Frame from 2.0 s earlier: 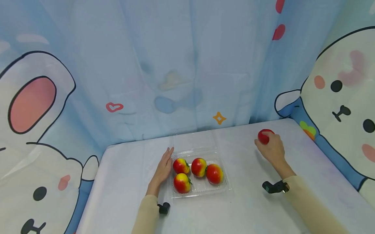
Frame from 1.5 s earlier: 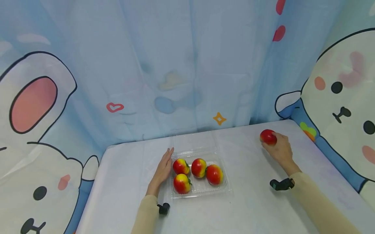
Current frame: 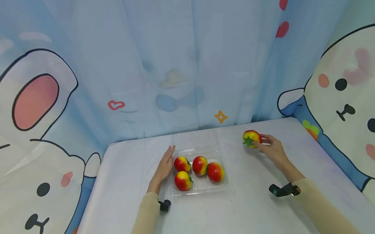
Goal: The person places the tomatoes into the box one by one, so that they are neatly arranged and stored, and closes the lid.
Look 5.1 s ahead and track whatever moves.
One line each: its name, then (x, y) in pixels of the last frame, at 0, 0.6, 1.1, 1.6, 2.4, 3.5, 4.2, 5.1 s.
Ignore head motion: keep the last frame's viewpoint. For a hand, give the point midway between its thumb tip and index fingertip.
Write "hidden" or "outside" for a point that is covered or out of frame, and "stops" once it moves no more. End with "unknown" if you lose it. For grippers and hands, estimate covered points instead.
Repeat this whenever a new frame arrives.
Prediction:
red and yellow tomato: (252, 139) (232, 150) (210, 167) (201, 172) (201, 180) stops
right hand: (265, 137) (246, 145) (224, 161) (214, 167) (210, 174) (211, 175) (226, 152) (235, 136)

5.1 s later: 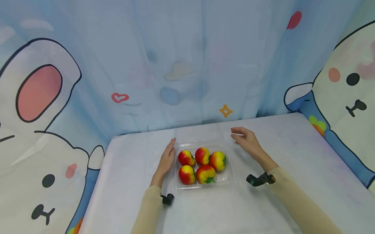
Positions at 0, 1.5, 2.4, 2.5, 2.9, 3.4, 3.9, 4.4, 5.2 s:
left hand: (186, 142) (188, 149) (188, 148) (188, 148) (187, 148) (186, 147) (186, 148) (186, 148) (179, 148)
right hand: (240, 131) (229, 129) (229, 124) (230, 123) (230, 116) (232, 111) (237, 113) (237, 121) (239, 134)

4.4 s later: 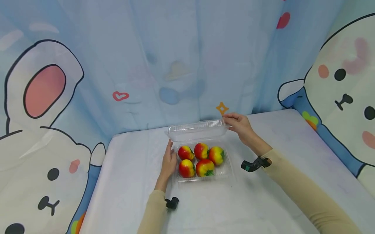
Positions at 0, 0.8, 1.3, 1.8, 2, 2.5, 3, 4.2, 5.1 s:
left hand: (184, 144) (178, 143) (181, 143) (184, 147) (184, 149) (187, 152) stops
right hand: (232, 117) (234, 129) (235, 134) (235, 138) (235, 140) (236, 144) (241, 150) (242, 166) (242, 162)

